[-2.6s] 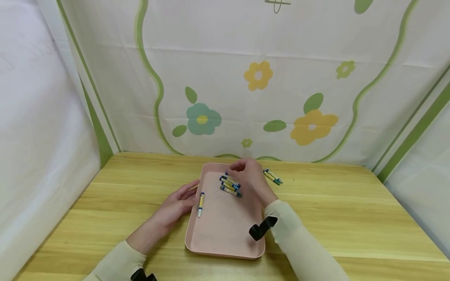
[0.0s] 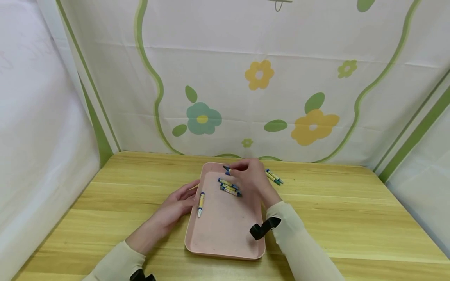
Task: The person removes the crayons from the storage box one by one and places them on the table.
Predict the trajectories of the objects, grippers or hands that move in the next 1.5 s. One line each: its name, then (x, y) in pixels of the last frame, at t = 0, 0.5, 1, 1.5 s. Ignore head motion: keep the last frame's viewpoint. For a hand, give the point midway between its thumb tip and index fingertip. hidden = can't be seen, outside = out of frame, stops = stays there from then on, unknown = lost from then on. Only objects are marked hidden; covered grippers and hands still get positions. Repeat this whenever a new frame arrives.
dark-tipped crayon with yellow wrapper: (231, 170) (235, 170) (238, 169) (243, 167)
right hand: (229, 171) (234, 170) (237, 170) (243, 168)

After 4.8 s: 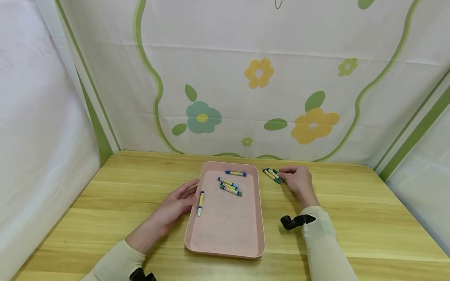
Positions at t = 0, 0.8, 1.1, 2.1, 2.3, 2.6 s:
right hand: (280, 173) (276, 164) (270, 161) (249, 161) (245, 161) (240, 161)

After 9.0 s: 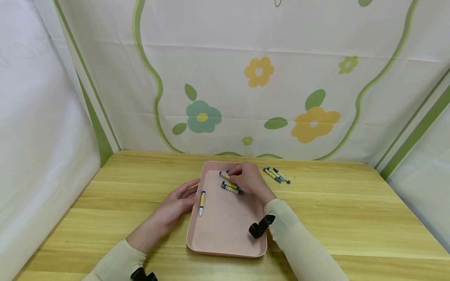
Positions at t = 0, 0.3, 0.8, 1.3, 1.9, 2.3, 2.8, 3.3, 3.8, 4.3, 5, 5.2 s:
light blue crayon with yellow wrapper: (228, 176) (228, 174) (236, 171) (247, 167) (255, 166) (262, 166) (268, 167) (277, 168) (283, 171) (284, 175) stops
right hand: (227, 178) (228, 175) (237, 171) (251, 168) (258, 167) (266, 166) (271, 168) (281, 169) (285, 172) stops

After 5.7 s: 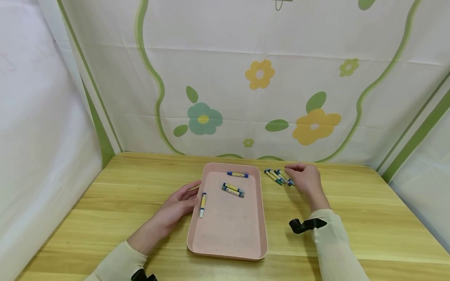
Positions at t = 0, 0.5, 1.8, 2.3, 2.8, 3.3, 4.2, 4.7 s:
right hand: (286, 168) (283, 161) (269, 163) (265, 163) (259, 163) (253, 161) (243, 163) (237, 164)

